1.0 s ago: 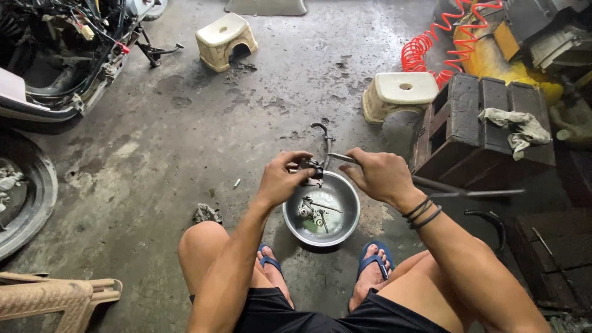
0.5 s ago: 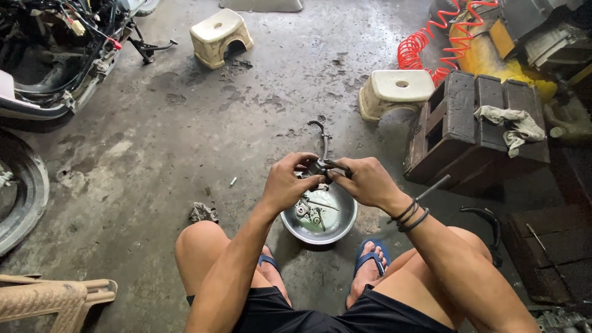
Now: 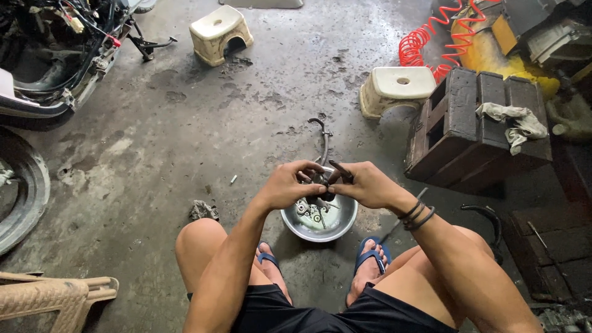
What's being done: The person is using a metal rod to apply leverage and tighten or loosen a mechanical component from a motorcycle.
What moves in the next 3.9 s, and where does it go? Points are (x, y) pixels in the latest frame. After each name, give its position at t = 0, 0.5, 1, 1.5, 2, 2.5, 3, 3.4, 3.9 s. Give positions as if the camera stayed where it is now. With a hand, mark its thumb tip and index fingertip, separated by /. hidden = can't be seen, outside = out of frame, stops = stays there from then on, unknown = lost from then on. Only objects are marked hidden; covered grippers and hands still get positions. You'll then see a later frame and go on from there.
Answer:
black motorcycle component: (321, 184) (322, 182) (272, 162) (354, 198) (358, 196) (326, 134) (281, 156) (315, 182) (284, 177)
metal T-handle socket wrench: (379, 197) (377, 196) (406, 173) (415, 213) (403, 229) (457, 117) (420, 68) (341, 108) (296, 157)
left hand: (323, 190)/(322, 169) (325, 187)/(323, 168) (268, 150)/(272, 147) (350, 180)/(360, 189) (354, 179)/(361, 189) (319, 118)/(329, 117) (268, 142)/(285, 139) (301, 159)/(320, 129) (267, 150)/(288, 146)
right hand: (329, 188)/(328, 183) (328, 186)/(332, 180) (407, 122)/(398, 143) (426, 182)/(414, 191) (394, 224)/(396, 224) (435, 147)/(446, 127) (420, 73)/(424, 52) (366, 142)/(358, 134) (363, 185)/(336, 177)

